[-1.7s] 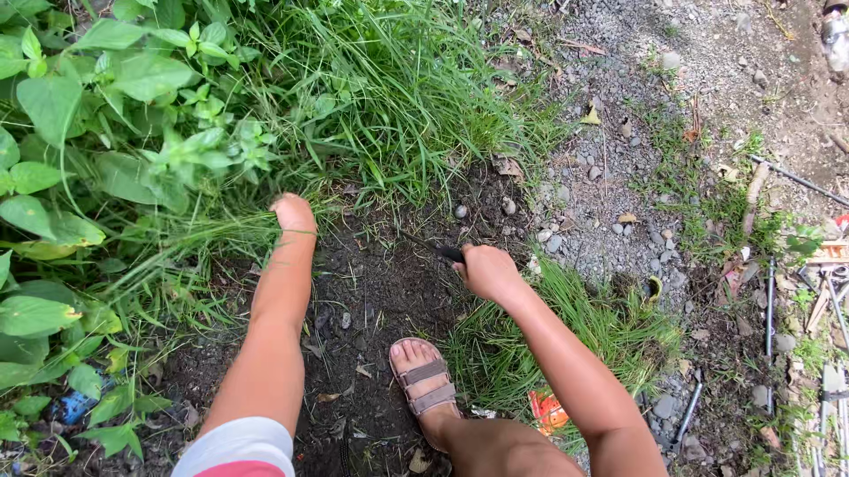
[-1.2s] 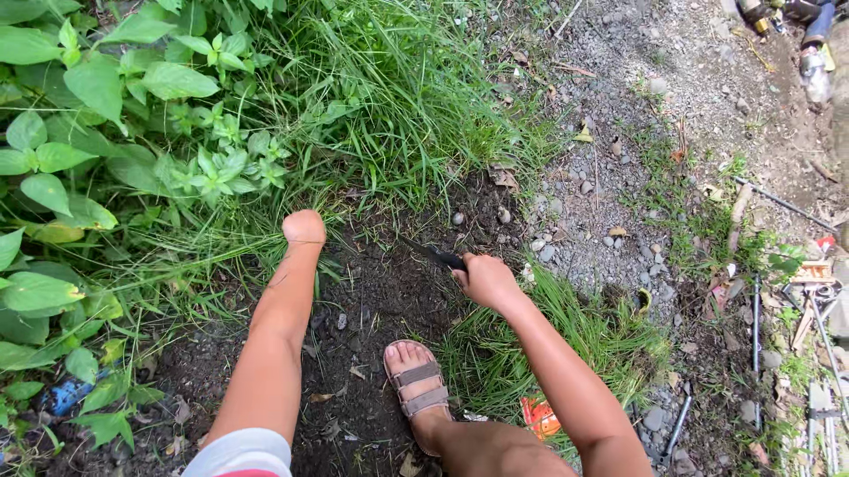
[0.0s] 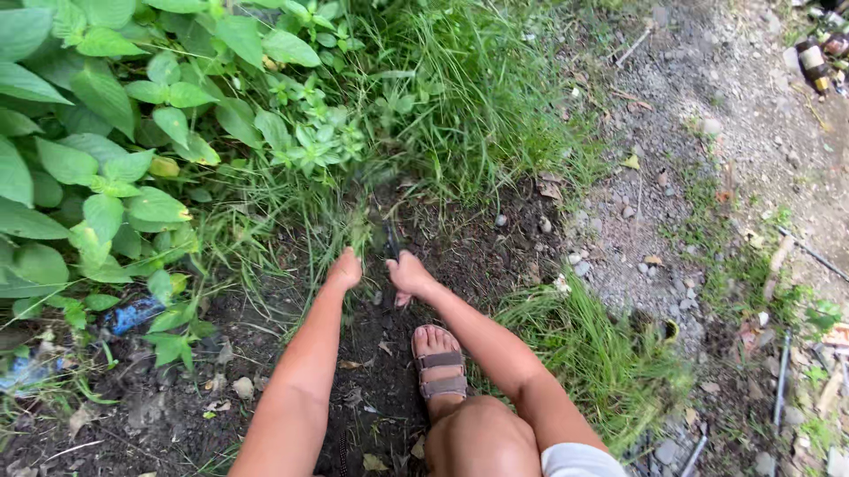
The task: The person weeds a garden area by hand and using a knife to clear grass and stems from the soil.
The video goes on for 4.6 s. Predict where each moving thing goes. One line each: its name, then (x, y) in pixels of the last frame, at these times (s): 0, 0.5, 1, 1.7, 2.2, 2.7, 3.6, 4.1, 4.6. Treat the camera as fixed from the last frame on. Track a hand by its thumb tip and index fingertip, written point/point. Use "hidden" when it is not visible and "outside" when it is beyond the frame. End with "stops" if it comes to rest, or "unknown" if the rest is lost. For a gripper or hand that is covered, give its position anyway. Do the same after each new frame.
black-handled knife: (391, 238) (385, 247) (391, 250) (383, 224) (409, 197) (427, 199) (258, 340) outside (269, 312)
clump of long grass with muddy roots: (345, 228) (348, 240) (344, 250) (343, 259) (313, 192) (325, 195) outside outside hidden
left hand: (361, 255)/(352, 252) (364, 266)/(357, 265) (353, 278)/(351, 273) (355, 277)/(350, 275) (311, 209)/(320, 208) (312, 201)/(307, 206) outside outside (127, 410)/(111, 391)
right hand: (390, 247)/(398, 252) (387, 276)/(397, 279) (396, 291)/(404, 295) (400, 279)/(408, 276) (426, 250)/(430, 258) (441, 255)/(443, 266) (309, 326)/(323, 305) outside (292, 307)/(302, 285)

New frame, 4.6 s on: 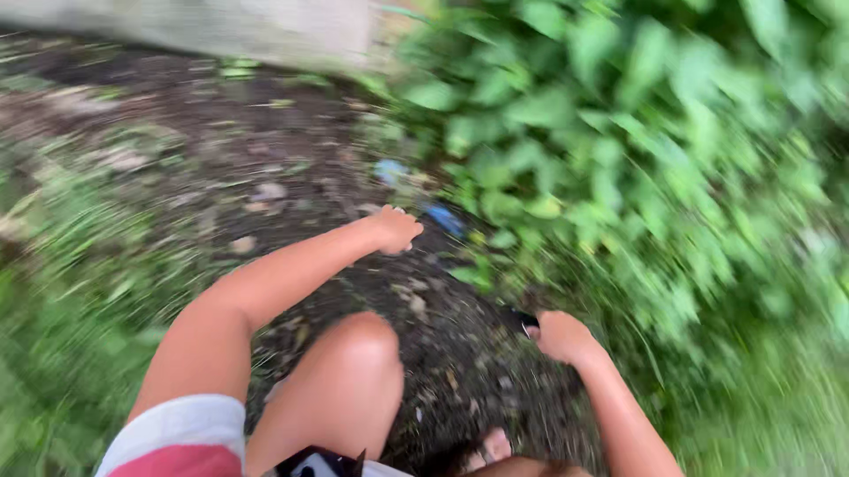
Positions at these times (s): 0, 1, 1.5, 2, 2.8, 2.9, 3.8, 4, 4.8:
black-handled knife: (511, 315) (607, 384) (628, 354) (621, 359) (614, 366) (611, 367) (605, 334) (520, 320) (593, 353)
small bunch of thin grass stalks: hidden hidden (554, 249) (554, 249) (522, 249) (524, 249) (511, 259) (498, 274) (481, 276)
left hand: (406, 250)/(412, 234) (535, 302)/(531, 300) (526, 300)/(517, 300) (562, 287)/(575, 284) (545, 272)/(544, 268) (547, 272)/(543, 271) (497, 280)/(483, 280) (475, 305)/(464, 298) (476, 326)/(481, 327)
right hand: (529, 332)/(544, 332) (618, 415)/(621, 413) (635, 392)/(640, 387) (631, 391)/(633, 387) (625, 396)/(627, 393) (622, 399)/(623, 397) (587, 369)/(577, 376) (517, 345)/(516, 348) (590, 386)/(582, 398)

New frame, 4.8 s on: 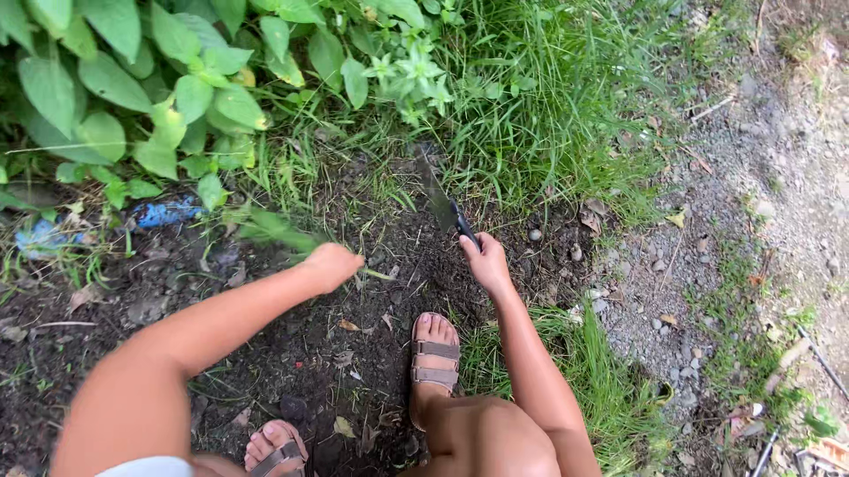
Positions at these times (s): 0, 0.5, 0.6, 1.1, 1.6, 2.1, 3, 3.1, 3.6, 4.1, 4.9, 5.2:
black-handled knife: (444, 205) (463, 208) (462, 205) (456, 216) (344, 249) (332, 253) (378, 199) (378, 199) (379, 202) (378, 196) (356, 180) (352, 173)
small bunch of thin grass stalks: (295, 237) (337, 191) (335, 188) (320, 197) (93, 288) hidden hidden hidden hidden hidden hidden hidden
small tuft of weeds: hidden hidden hidden hidden hidden hidden (284, 129) (284, 129) (271, 148) (279, 163) (169, 210) hidden
left hand: (342, 273)/(348, 267) (380, 177)/(380, 161) (376, 175)/(373, 162) (356, 201)/(354, 201) (63, 323)/(61, 324) outside (286, 148)/(295, 113) (280, 135)/(284, 102) (291, 129)/(290, 116) (316, 165)/(313, 164) (199, 222)/(199, 224) (278, 122)/(275, 122)
right hand: (462, 239)/(466, 251) (479, 244)/(485, 256) (481, 244)/(488, 256) (479, 251)/(486, 259) (378, 268)/(394, 260) (348, 267)/(360, 253) (391, 222)/(390, 207) (391, 223)/(387, 203) (385, 230)/(385, 208) (388, 220)/(388, 210) (395, 205)/(394, 194) (366, 179)/(368, 182)

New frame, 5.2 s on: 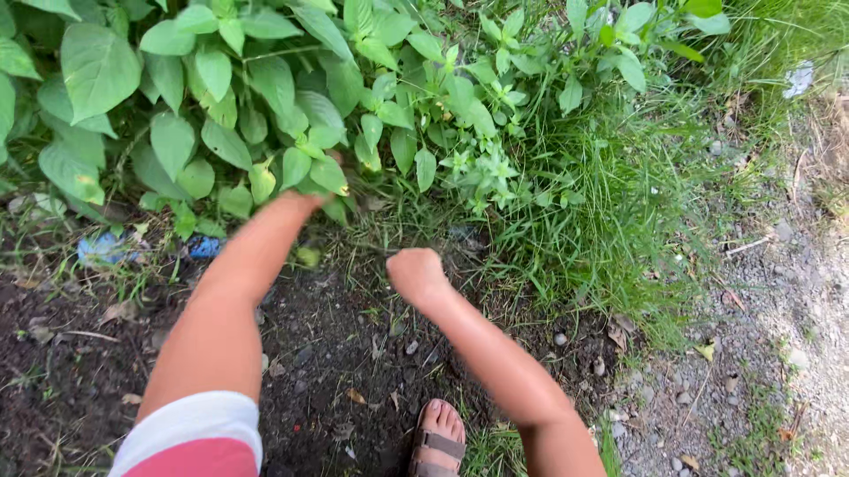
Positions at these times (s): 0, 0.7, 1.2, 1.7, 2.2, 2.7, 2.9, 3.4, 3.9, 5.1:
black-handled knife: (391, 266) (385, 249) (387, 253) (389, 255) (380, 262) (387, 245) (383, 248) (358, 272) hidden (418, 305)
broad-leaved weed plant: (285, 119) (182, 113) (170, 156) (150, 180) (136, 209) (134, 249) (88, 279) outside outside hidden
left hand: (325, 202)/(323, 201) (244, 159)/(238, 159) (268, 197)/(262, 200) (275, 204)/(268, 208) (281, 200)/(272, 205) (302, 221)/(292, 226) (297, 230)/(282, 235) (69, 418)/(73, 396) outside (292, 376)/(296, 349)
right hand: (403, 272)/(404, 275) (389, 279)/(394, 278) (393, 282)/(395, 278) (408, 283)/(407, 272) (391, 298)/(388, 290) (397, 274)/(398, 270) (398, 280)/(401, 274) (374, 293)/(377, 286) (211, 421)/(212, 406) (430, 318)/(444, 304)

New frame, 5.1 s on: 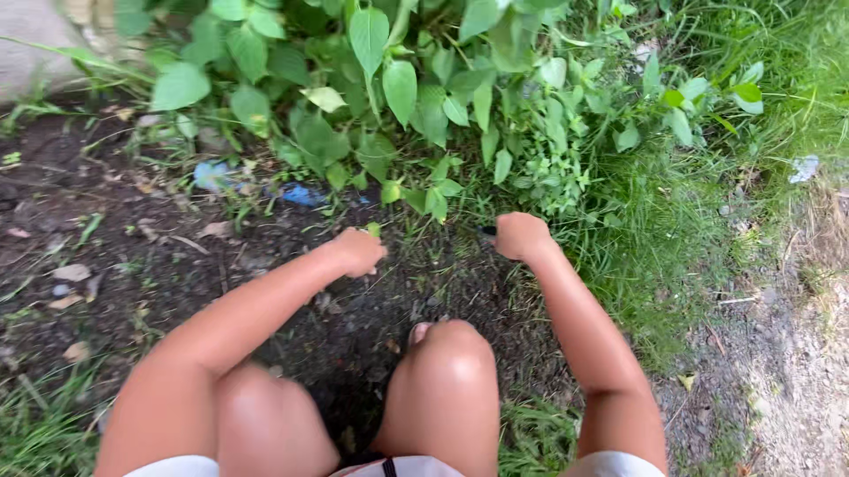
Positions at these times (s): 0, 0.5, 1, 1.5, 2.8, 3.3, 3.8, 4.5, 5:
black-handled knife: (487, 233) (457, 187) (470, 187) (380, 171) (360, 181) (356, 185) (360, 179) (364, 169) (367, 161)
bunch of long leafy weed stems: (285, 73) (289, 79) (202, 153) (202, 94) (229, 271) (279, 270) (294, 266) (297, 282) (293, 283)
left hand: (371, 275)/(376, 257) (349, 110)/(331, 97) (313, 136)/(310, 137) (314, 119)/(306, 118) (317, 189)/(315, 191) (324, 194)/(323, 197) (329, 201)/(326, 204) (319, 205)/(321, 211) (324, 210)/(318, 217)
right hand: (495, 243)/(506, 237) (467, 202)/(466, 198) (485, 202)/(480, 190) (410, 199)/(390, 174) (370, 203)/(367, 190) (361, 213)/(351, 191) (389, 198)/(383, 185) (389, 166)/(391, 165) (381, 185)/(393, 184)

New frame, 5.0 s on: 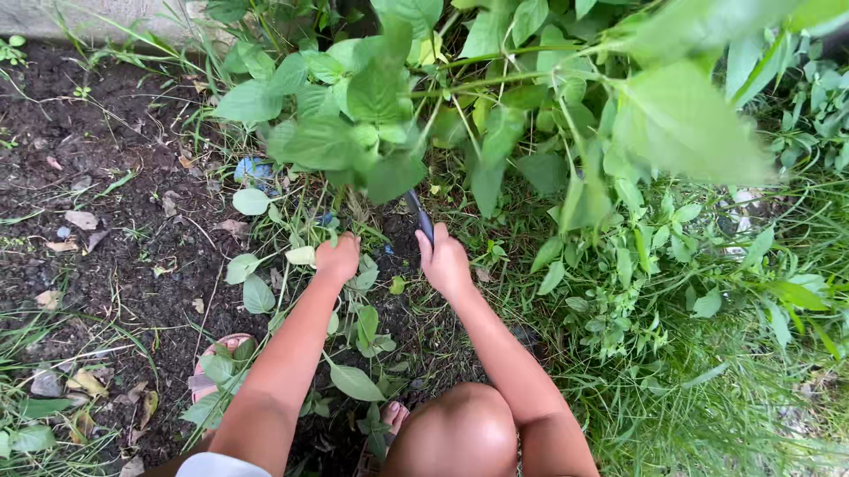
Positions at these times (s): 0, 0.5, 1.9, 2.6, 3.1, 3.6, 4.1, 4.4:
black-handled knife: (418, 209) (407, 251) (405, 240) (402, 237) (400, 235) (339, 258) (183, 294) (205, 306)
bunch of long leafy weed stems: (295, 305) (290, 305) (281, 298) (227, 344) (185, 331) (24, 284) outside outside
left hand: (356, 239)/(348, 243) (339, 246)/(335, 252) (353, 216)/(348, 223) (297, 271)/(292, 274) (318, 276)/(316, 267) (132, 231)/(127, 231) outside outside
right hand: (422, 239)/(435, 242) (415, 261)/(426, 265) (412, 260)/(428, 263) (442, 260)/(448, 252) (404, 274)/(414, 271) (383, 286)/(397, 283) (240, 302)/(264, 289) (257, 309)/(279, 296)

